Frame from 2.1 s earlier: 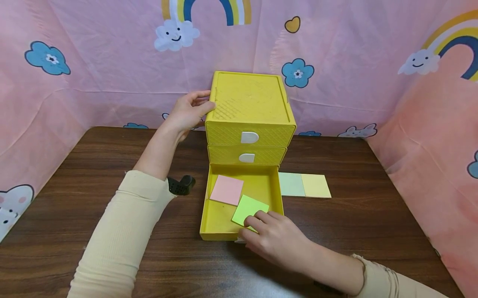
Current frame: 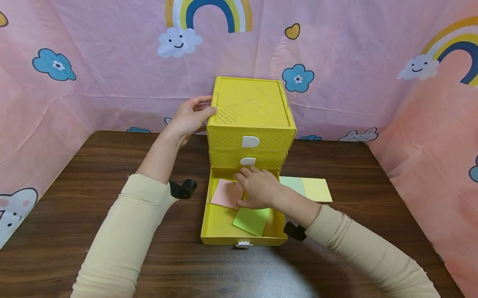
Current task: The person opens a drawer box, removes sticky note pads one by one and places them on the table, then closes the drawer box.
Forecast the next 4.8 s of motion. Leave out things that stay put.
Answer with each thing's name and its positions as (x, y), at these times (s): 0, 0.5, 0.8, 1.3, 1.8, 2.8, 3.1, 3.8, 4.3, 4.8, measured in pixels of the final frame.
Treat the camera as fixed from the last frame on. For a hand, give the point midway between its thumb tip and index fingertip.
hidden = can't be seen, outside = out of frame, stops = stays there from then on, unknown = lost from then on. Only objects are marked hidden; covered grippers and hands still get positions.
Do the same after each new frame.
pink sticky note pad: (228, 194) (228, 194) (228, 194) (228, 194) (226, 194) (227, 193) (228, 193) (233, 195) (239, 198) (250, 198)
right hand: (228, 190) (226, 190) (225, 192) (224, 195) (225, 198) (226, 194) (225, 193) (230, 194) (236, 197) (248, 197)

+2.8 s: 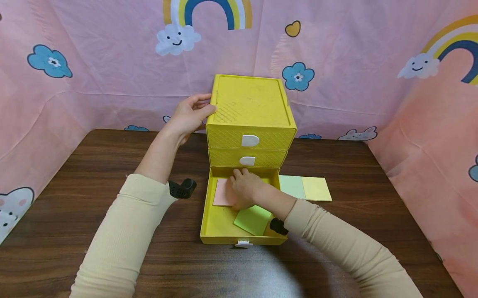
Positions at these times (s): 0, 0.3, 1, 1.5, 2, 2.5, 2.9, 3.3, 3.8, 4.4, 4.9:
pink sticky note pad: (226, 192) (227, 193) (233, 195) (239, 198) (250, 197) (264, 195) (278, 191) (290, 191) (300, 191) (308, 189) (316, 187)
right hand: (225, 193) (224, 192) (230, 193) (236, 196) (247, 196) (259, 194) (272, 192) (285, 192) (295, 193) (303, 192) (313, 191)

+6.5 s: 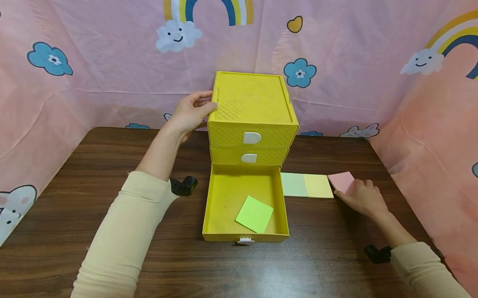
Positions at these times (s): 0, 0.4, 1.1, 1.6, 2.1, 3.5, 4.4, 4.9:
right hand: (339, 188) (337, 187) (338, 188) (337, 189) (335, 188) (334, 180) (311, 178) (296, 180)

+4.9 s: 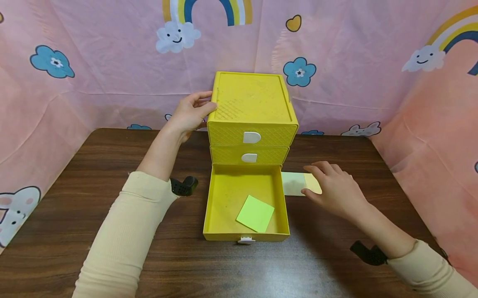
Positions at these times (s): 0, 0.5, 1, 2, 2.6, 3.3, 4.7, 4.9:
right hand: (296, 179) (283, 183) (272, 186) (246, 203) (241, 210) (240, 216) stops

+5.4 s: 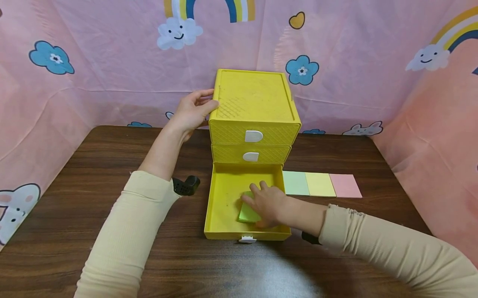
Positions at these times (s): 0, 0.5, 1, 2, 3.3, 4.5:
bright green sticky note pad: (255, 208) (256, 203) (260, 198) (290, 190) (331, 179) (347, 179)
right hand: (243, 212) (244, 207) (248, 203) (276, 194) (318, 180) (337, 177)

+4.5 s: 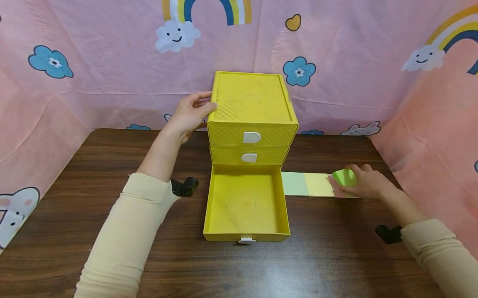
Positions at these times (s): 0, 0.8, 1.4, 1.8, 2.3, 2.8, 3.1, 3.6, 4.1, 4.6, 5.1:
bright green sticky note pad: (346, 179) (357, 180) (363, 182) stops
right hand: (335, 178) (349, 177) (354, 179) (355, 178) (356, 179) (356, 180) (356, 180) (359, 178) (359, 176) (356, 174) (348, 175)

